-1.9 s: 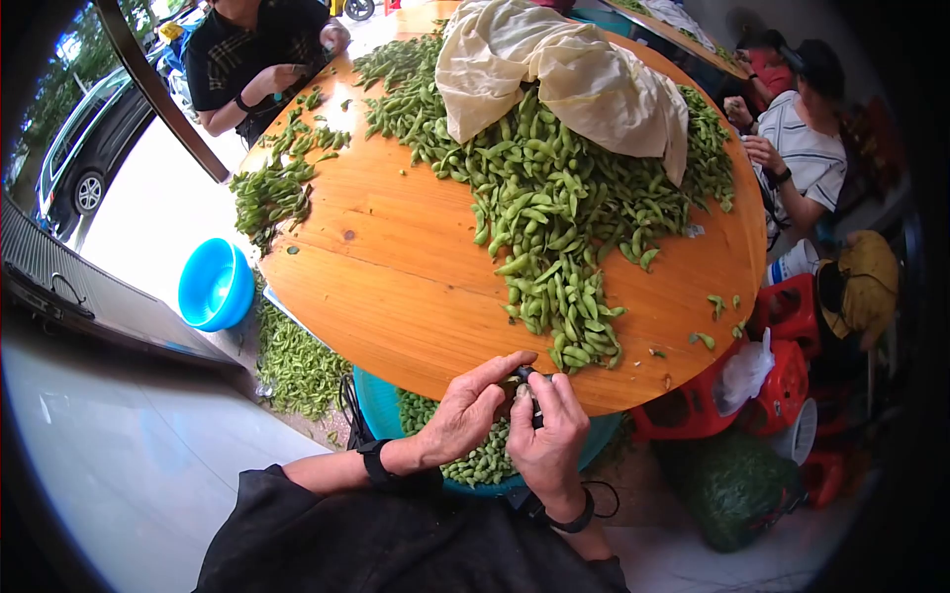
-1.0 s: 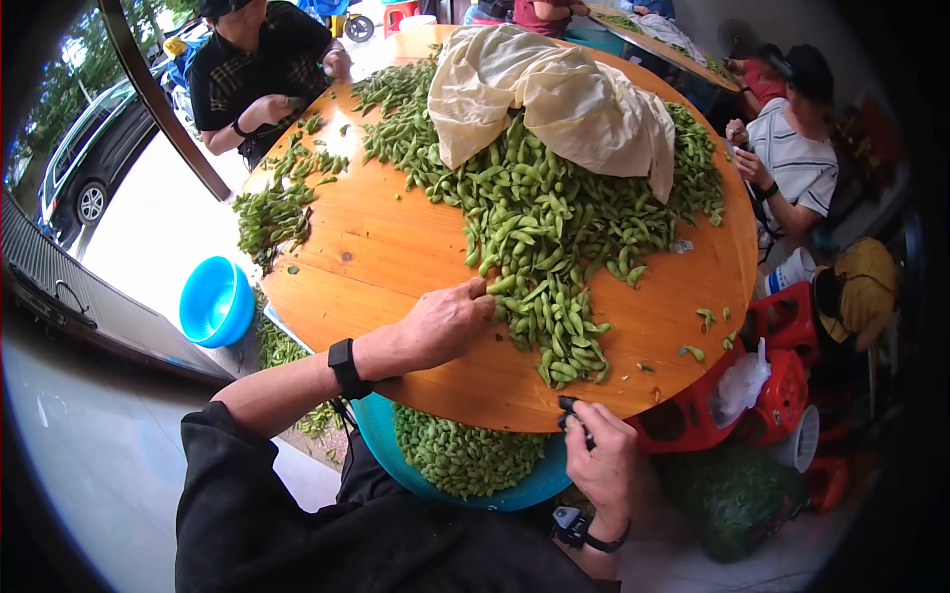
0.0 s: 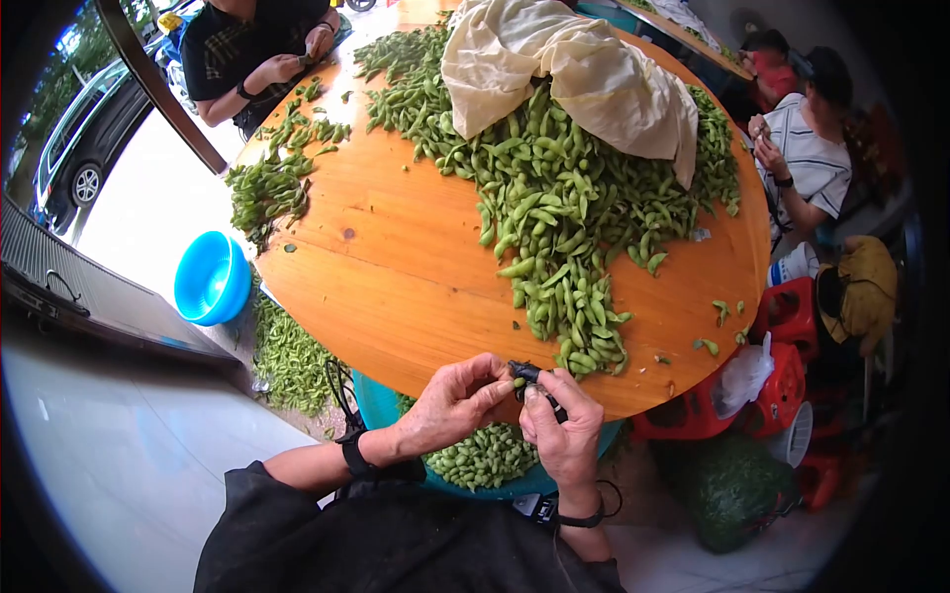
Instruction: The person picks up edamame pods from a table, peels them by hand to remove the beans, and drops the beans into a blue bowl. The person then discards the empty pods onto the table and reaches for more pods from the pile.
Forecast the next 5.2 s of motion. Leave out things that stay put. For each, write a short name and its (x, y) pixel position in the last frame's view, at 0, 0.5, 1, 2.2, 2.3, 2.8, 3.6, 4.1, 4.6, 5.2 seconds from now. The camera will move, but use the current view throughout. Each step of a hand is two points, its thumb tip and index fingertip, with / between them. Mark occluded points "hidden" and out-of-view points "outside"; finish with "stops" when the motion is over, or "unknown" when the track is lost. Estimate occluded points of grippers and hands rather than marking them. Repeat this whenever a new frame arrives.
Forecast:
small black shelling tool: (528, 375) (549, 397) (546, 404) (535, 397) (531, 399) (530, 404) (515, 412) (494, 422) (676, 455) (549, 366)
green edamame pod: (517, 382) (539, 405) (539, 416) (526, 406) (523, 408) (522, 413) (492, 425) (488, 438) hidden hidden
green edamame pod: hidden hidden hidden hidden hidden hidden hidden hidden (521, 266) (529, 342)
left hand: (510, 383)/(511, 391) (531, 404)/(528, 417) (531, 411)/(526, 425) (518, 410)/(516, 421) (520, 410)/(515, 421) (516, 418)/(509, 430) (490, 427)/(481, 438) (485, 451)/(485, 446) (510, 277)/(509, 272) (517, 365)/(510, 349)
right hand: (529, 394)/(523, 382) (549, 419)/(542, 409) (550, 419)/(543, 411) (538, 422)/(529, 407) (535, 423)/(527, 407) (535, 433)/(529, 422) (520, 433)/(519, 417) (490, 449)/(502, 427) (662, 457)/(669, 448) (547, 384)/(534, 357)

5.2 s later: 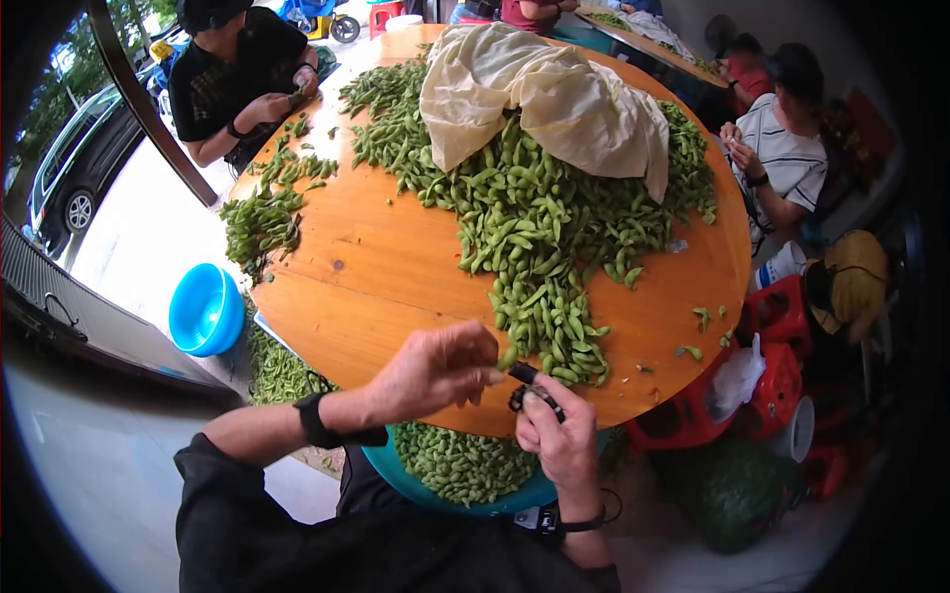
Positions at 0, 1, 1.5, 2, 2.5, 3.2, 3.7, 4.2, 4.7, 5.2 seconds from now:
small black shelling tool: (530, 380) (522, 414) (505, 396) (531, 398) (653, 438) (514, 384) (511, 395) stops
green edamame pod: (508, 357) (506, 405) (491, 394) (515, 404) hidden hidden hidden hidden hidden hidden
green edamame pod: hidden hidden hidden hidden (474, 252) (504, 394) (507, 405) (505, 407) (493, 404) (494, 404)
left hand: (498, 379)/(491, 365) (505, 407)/(505, 396) (481, 398)/(508, 390) (489, 422)/(513, 386) (471, 273)/(470, 263) (491, 393)/(492, 401) (489, 402)/(493, 413) (505, 422)/(497, 408) (485, 407)/(499, 416) (479, 408)/(500, 410)
right hand: (528, 396)/(515, 372) (515, 419)/(514, 404) (502, 416)/(504, 395) (535, 415)/(534, 397) (652, 449)/(654, 432) (518, 407)/(508, 386) (521, 412)/(507, 399) (514, 418)/(512, 405) stops

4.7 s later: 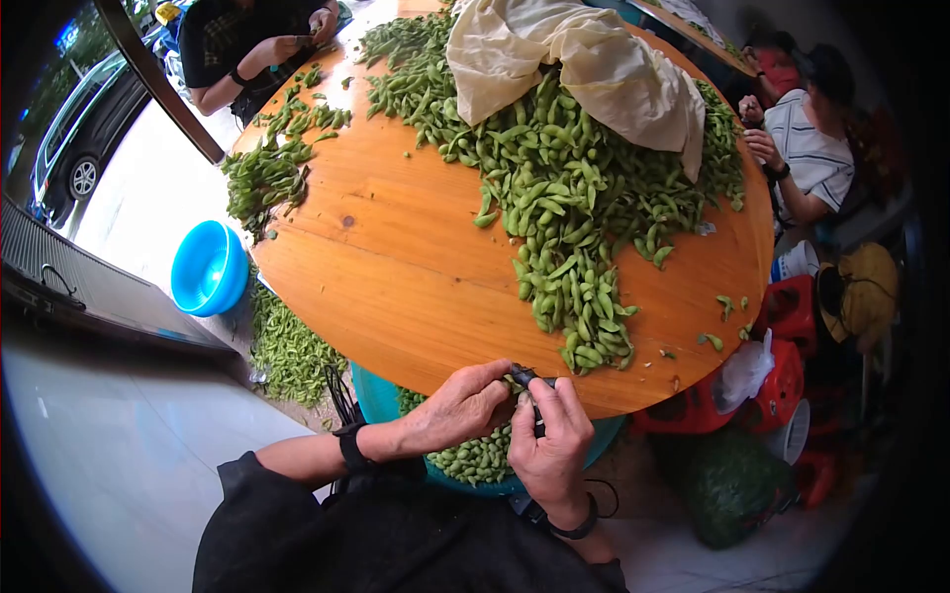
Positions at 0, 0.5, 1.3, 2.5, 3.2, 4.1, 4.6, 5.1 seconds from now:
small black shelling tool: (527, 380) (530, 377) (667, 420) (525, 380) (550, 420) (662, 404) (665, 391) (532, 358)
green edamame pod: (485, 219) (485, 219) (491, 206) (526, 390) (551, 444) (645, 426) hidden hidden
green edamame pod: hidden hidden hidden (487, 204) (487, 204) (487, 204) (480, 194) (524, 351)
left hand: (505, 387)/(519, 397) (499, 388)/(521, 391) (485, 217)/(484, 214) (510, 392)/(510, 371) (430, 444)/(455, 432) (493, 297)/(495, 281) (471, 201)/(464, 204) (506, 370)/(511, 358)
right hand: (528, 399)/(530, 385) (530, 398)/(533, 385) (663, 436)/(666, 421) (533, 401)/(522, 389) (551, 444)/(555, 421) (649, 421)/(655, 406) (660, 406)/(664, 392) (535, 377)/(522, 353)

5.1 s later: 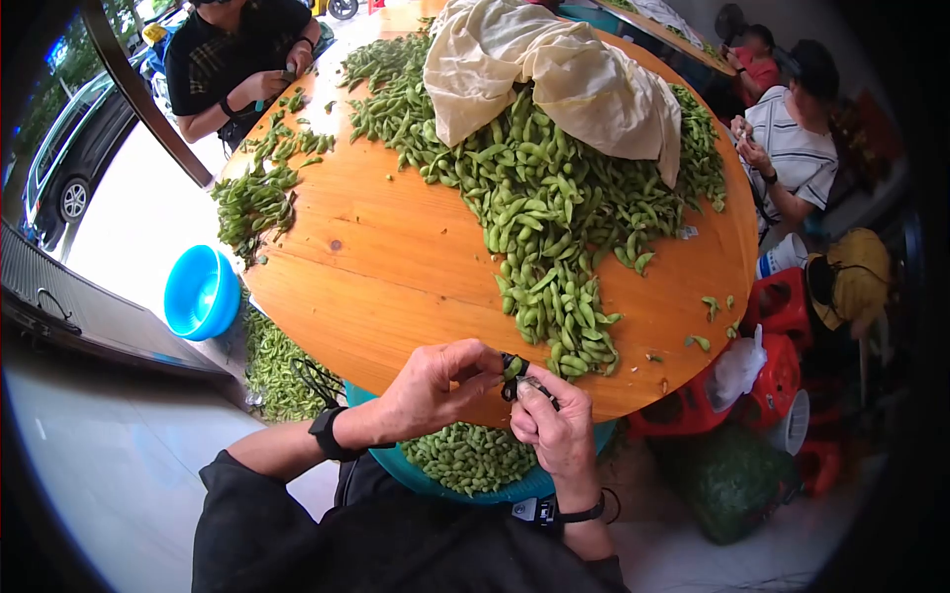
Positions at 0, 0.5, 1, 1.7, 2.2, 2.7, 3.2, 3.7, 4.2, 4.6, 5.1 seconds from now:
small black shelling tool: (517, 369) (519, 395) (540, 423) (516, 414) (521, 431) (516, 407) (520, 399) (518, 399) (508, 396) (521, 391) (544, 396)
green edamame pod: (508, 363) (523, 405) (527, 412) (513, 415) (506, 419) (504, 404) (507, 402) (505, 400) (485, 396) (498, 389) (520, 393)
left hand: (492, 382)/(496, 370) (503, 402)/(505, 394) (524, 404)/(526, 384) (521, 419)/(513, 415) (502, 429)/(513, 408) (497, 411)/(508, 392) (496, 389)/(515, 384) (494, 396)/(512, 385) (482, 389)/(501, 378) (491, 395)/(506, 374) (508, 391)/(515, 402)
right hand: (521, 388)/(507, 365) (539, 409)/(527, 389) (525, 420)/(523, 406) (519, 432)/(512, 421) (513, 432)/(511, 418) (516, 422)/(518, 405) (517, 418)/(522, 403) (514, 416)/(519, 402) (501, 413)/(502, 399) (513, 410)/(517, 395) (528, 408)/(531, 397)

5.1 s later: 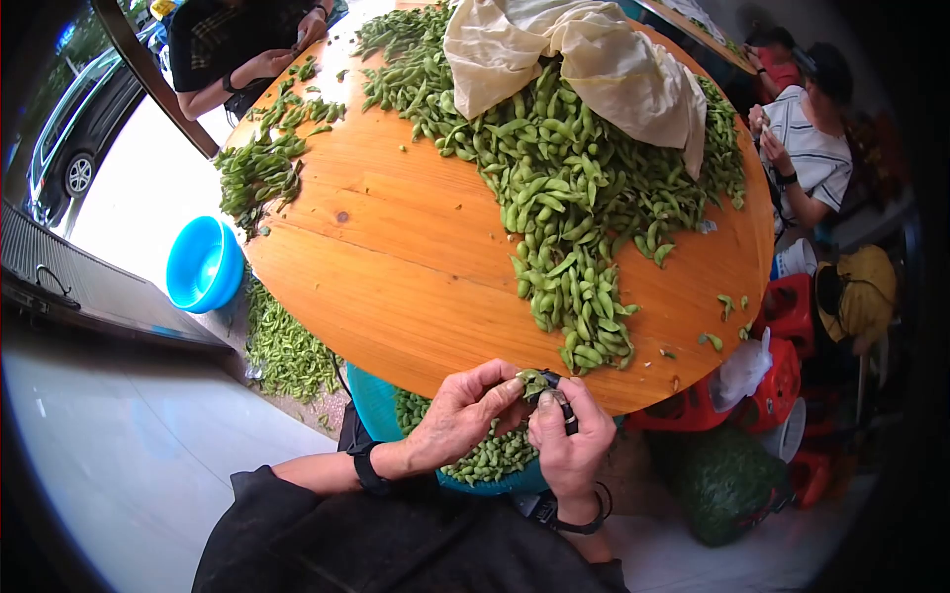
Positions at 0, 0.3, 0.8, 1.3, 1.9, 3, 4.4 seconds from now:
small black shelling tool: (557, 388) (556, 387) (533, 386) (673, 429) (638, 435) (533, 341) (541, 374)
green edamame pod: hidden hidden hidden hidden (513, 217) (529, 351) (520, 370)
left hand: (521, 382)/(527, 394) (517, 381)/(522, 400) (499, 379)/(514, 378) (529, 249)/(539, 232) (504, 231)/(506, 214) (511, 366)/(507, 355) (513, 375)/(512, 371)
right hand: (540, 400)/(543, 389) (557, 394)/(541, 381) (532, 404)/(541, 393) (668, 442)/(674, 426) (637, 442)/(641, 424) (542, 366)/(527, 341) (538, 389)/(540, 371)

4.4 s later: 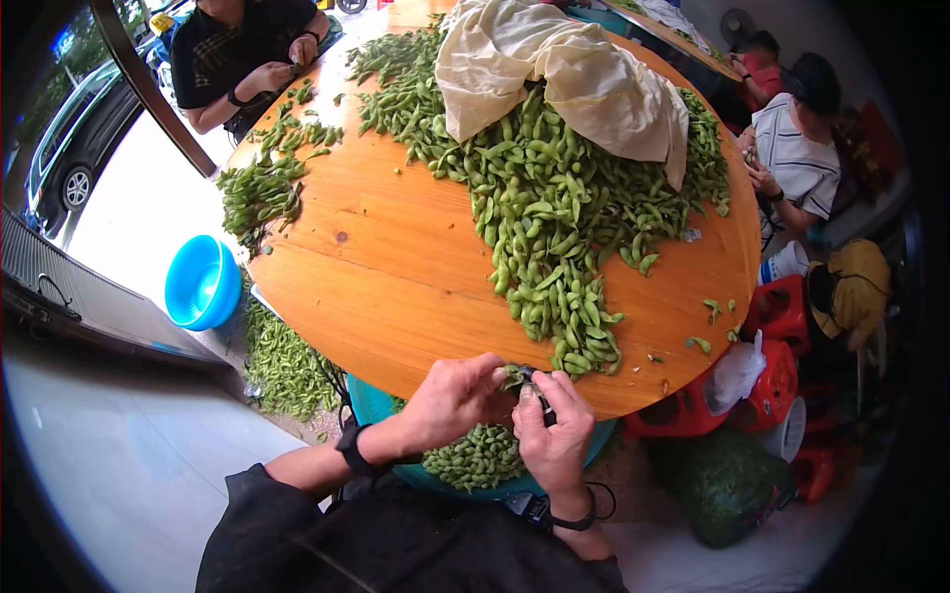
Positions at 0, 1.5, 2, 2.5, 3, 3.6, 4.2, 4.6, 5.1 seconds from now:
small black shelling tool: (531, 380) (639, 436) (559, 363) (522, 363) (524, 371) (532, 387) (525, 373) stops
green edamame pod: hidden (503, 261) (522, 320) (516, 369) (525, 378) (511, 395) (508, 382) (511, 389) (523, 396)
left hand: (505, 381)/(505, 378) (497, 278)/(490, 270) (503, 330)/(512, 321) (505, 382)/(500, 383) (511, 394)/(505, 397) (504, 378)/(504, 410) (499, 388)/(515, 392) (497, 389)/(522, 394) (506, 401)/(528, 406)
right hand: (529, 394)/(531, 377) (637, 445)/(639, 431) (560, 381)/(557, 363) (528, 382)/(515, 366) (532, 389)/(521, 377) (525, 405)/(523, 388) (524, 394)/(527, 378) (524, 392)/(528, 375) (516, 400)/(532, 378)

